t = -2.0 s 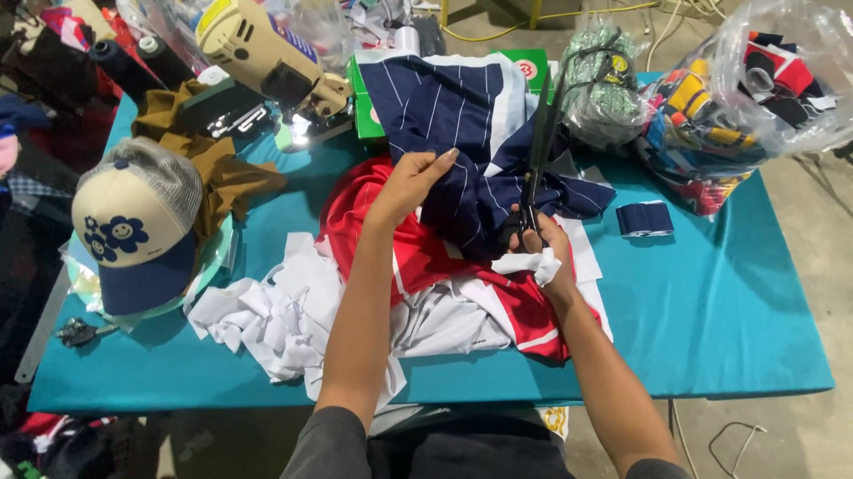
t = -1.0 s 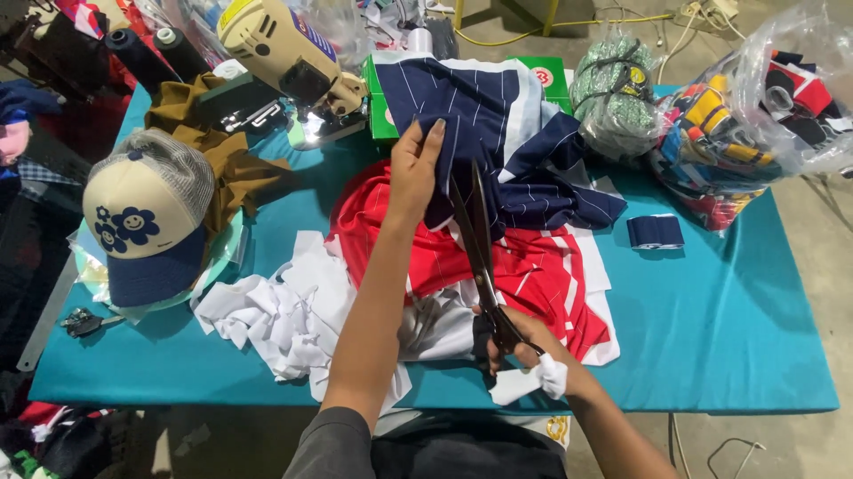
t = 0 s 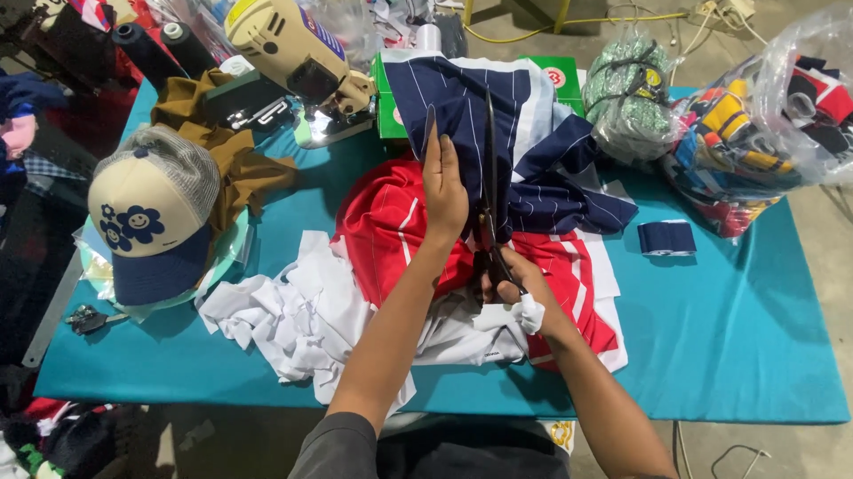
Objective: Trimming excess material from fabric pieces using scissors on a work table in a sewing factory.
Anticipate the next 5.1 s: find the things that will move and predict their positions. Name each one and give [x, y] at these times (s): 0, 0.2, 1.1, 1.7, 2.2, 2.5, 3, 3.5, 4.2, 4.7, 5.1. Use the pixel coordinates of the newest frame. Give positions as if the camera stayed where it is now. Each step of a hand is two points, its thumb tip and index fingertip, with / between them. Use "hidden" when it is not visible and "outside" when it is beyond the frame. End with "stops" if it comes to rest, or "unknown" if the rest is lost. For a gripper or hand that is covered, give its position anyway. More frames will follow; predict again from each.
large black tailor's scissors: [486, 218] [491, 221] [484, 234] [485, 234] [484, 231] [483, 229] [482, 228] [483, 229] [493, 269] [518, 251] [529, 235]
left hand: [443, 145]/[439, 115] [441, 150]/[446, 135] [424, 135]/[449, 154] [429, 142]/[453, 139] [429, 141]/[453, 135] [430, 142]/[450, 131] [427, 144]/[446, 129] [426, 140]/[451, 134] [390, 137]/[415, 145] [447, 152]/[441, 167] [449, 145]/[445, 133]
right hand: [492, 282]/[480, 272] [490, 287]/[483, 275] [479, 301]/[483, 286] [477, 302]/[483, 286] [470, 297]/[483, 287] [470, 295]/[482, 286] [474, 289]/[483, 286] [474, 290]/[484, 287] [516, 330]/[506, 301] [522, 320]/[521, 266] [526, 300]/[528, 257]

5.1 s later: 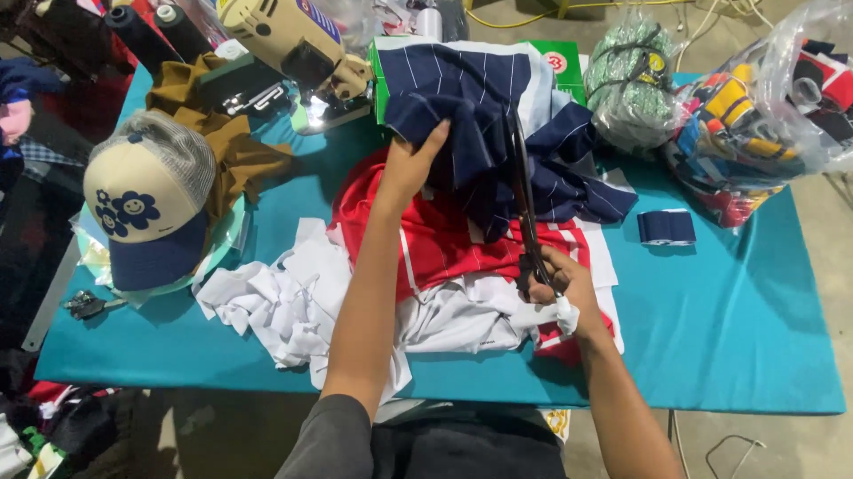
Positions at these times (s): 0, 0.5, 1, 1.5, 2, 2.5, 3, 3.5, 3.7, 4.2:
large black tailor's scissors: [526, 224] [531, 224] [536, 221] [512, 282] [498, 243] [469, 201] [472, 203] [474, 204] [474, 204] [481, 214]
left hand: [446, 131]/[442, 119] [448, 134]/[456, 164] [446, 150]/[454, 163] [437, 120]/[440, 126] [448, 135]/[459, 139] [434, 124]/[454, 142] [438, 128]/[458, 150] [438, 127]/[460, 150] [440, 125]/[459, 153] [419, 129]/[442, 139]
right hand: [523, 288]/[525, 246] [526, 290]/[528, 249] [531, 291]/[531, 249] [540, 357]/[505, 321] [502, 323]/[491, 294] [465, 270]/[466, 242] [463, 269]/[470, 252] [465, 266]/[469, 246] [464, 265]/[469, 249] [486, 287]/[488, 242]

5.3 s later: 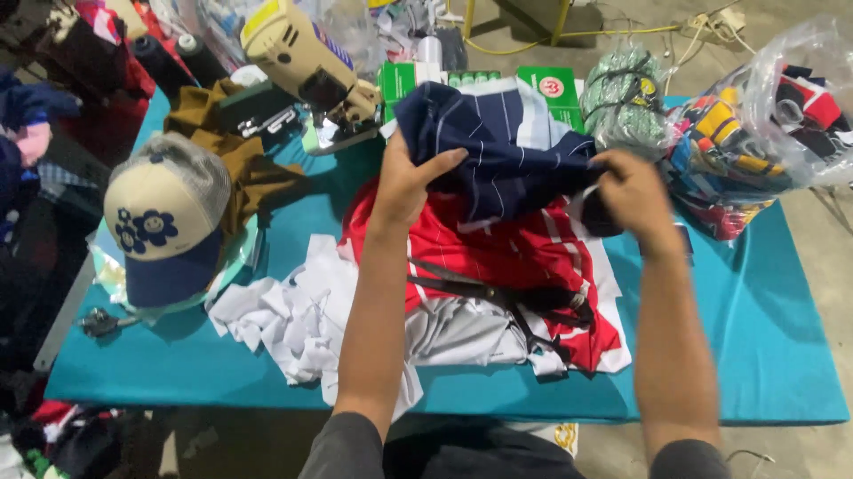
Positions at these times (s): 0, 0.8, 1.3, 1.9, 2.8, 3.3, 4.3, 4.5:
navy pinstriped fabric: [501, 153] [495, 176] [476, 187] [498, 109] [497, 154] [497, 154] [502, 159] [493, 162]
left hand: [463, 156]/[436, 110] [429, 168]/[397, 130] [416, 223]/[417, 187] [449, 164]/[418, 134] [493, 203]/[485, 171] [495, 218]/[488, 193] [504, 236]/[493, 248] [505, 236]/[495, 246]
right hand: [607, 183]/[589, 166] [568, 158]/[576, 156] [558, 222]/[552, 196] [589, 68]/[578, 53] [531, 160]/[547, 123] [525, 130]/[545, 112] [535, 123]/[546, 106] [491, 106]/[498, 96]

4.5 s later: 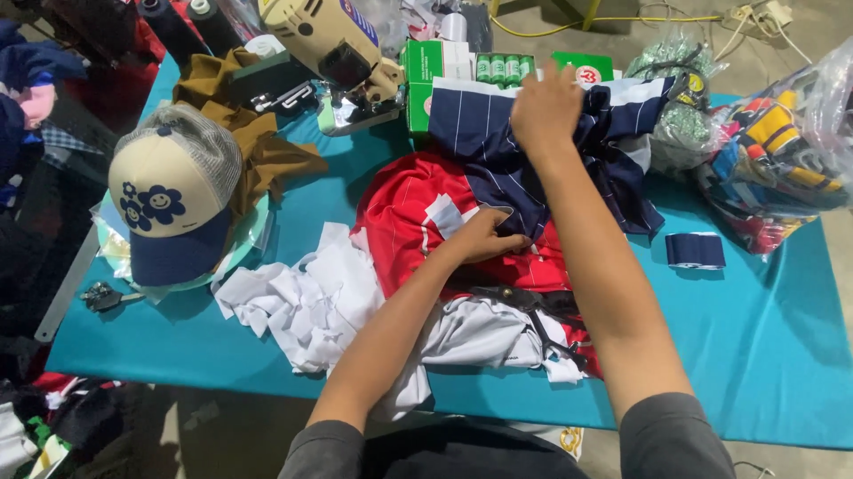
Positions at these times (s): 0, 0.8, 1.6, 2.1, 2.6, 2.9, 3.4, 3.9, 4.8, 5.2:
navy pinstriped fabric: [522, 157] [548, 137] [548, 141] [553, 142] [537, 147] [541, 150] [529, 158] [523, 151] [534, 149] [541, 150]
left hand: [530, 238]/[518, 247] [528, 239]/[512, 250] [523, 240]/[518, 244] [524, 242]/[518, 248] [514, 201]/[507, 202] [519, 209]/[509, 207] [510, 210]/[489, 218] [505, 200]/[496, 193] [473, 169]/[466, 167] [491, 153]/[457, 162]
right hand: [525, 95]/[533, 85] [455, 107]/[466, 71] [437, 131]/[461, 99] [487, 149]/[473, 107] [543, 153]/[558, 153] [524, 199]/[525, 194] [502, 110]/[500, 95] [508, 61]/[507, 46] [544, 193]/[547, 187] [537, 200]/[546, 190]

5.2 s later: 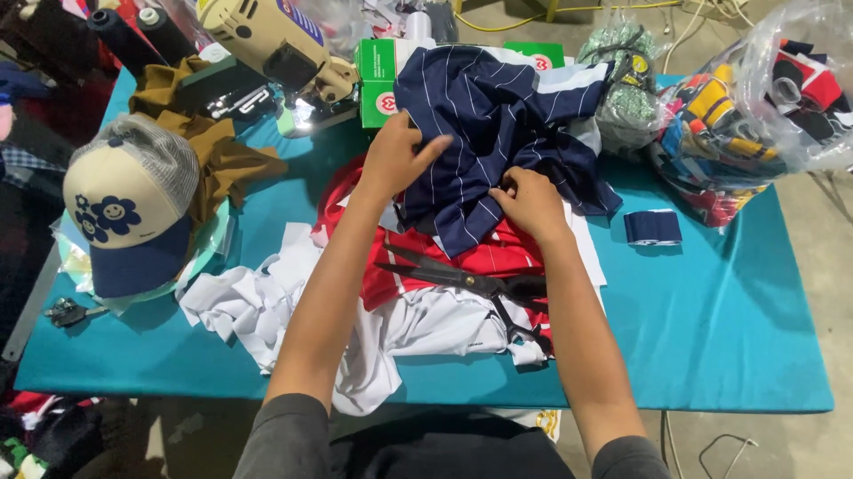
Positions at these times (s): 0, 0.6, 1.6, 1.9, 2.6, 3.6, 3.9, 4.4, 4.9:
large black tailor's scissors: [471, 281] [471, 281] [471, 281] [471, 281] [471, 281] [471, 280] [469, 277] [488, 279] [508, 168]
left hand: [444, 145]/[413, 156] [445, 102]/[447, 112] [418, 157]/[385, 165] [423, 148]/[416, 150] [421, 179]/[415, 137] [408, 154]/[399, 124] [393, 136]/[378, 106] [321, 102]/[312, 89] [507, 256]/[485, 241]
right hand: [494, 189]/[503, 179] [452, 187]/[449, 165] [469, 200]/[476, 184] [482, 180]/[489, 162] [530, 313]/[522, 277] [524, 328]/[507, 286] [523, 330]/[511, 275] [529, 329]/[507, 269] [489, 219]/[474, 206]

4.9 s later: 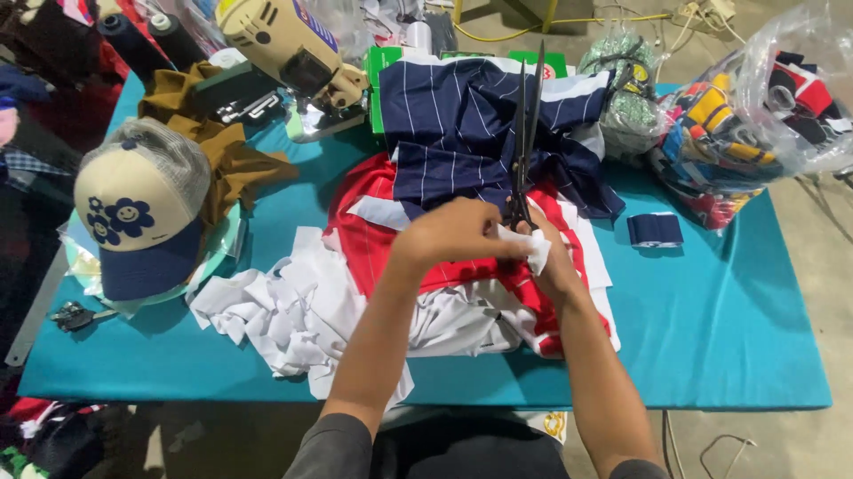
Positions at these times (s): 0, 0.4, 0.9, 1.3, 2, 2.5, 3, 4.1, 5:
large black tailor's scissors: [520, 170] [524, 176] [524, 167] [529, 172] [529, 174] [522, 172] [518, 174] [497, 182] [504, 180]
left hand: [526, 254]/[500, 241] [516, 258]/[513, 255] [505, 262]/[492, 269] [556, 281]/[546, 284] [438, 197]/[426, 195] [426, 151]/[419, 140] [435, 153]/[424, 116] [435, 159]/[427, 134] [424, 167]/[417, 180]
right hand: [503, 220]/[487, 207] [504, 227]/[501, 212] [489, 241]/[512, 198] [507, 245]/[514, 205] [505, 236]/[509, 226] [503, 241]/[508, 214] [500, 244]/[508, 206] [488, 253]/[508, 206] [492, 250]/[506, 204]

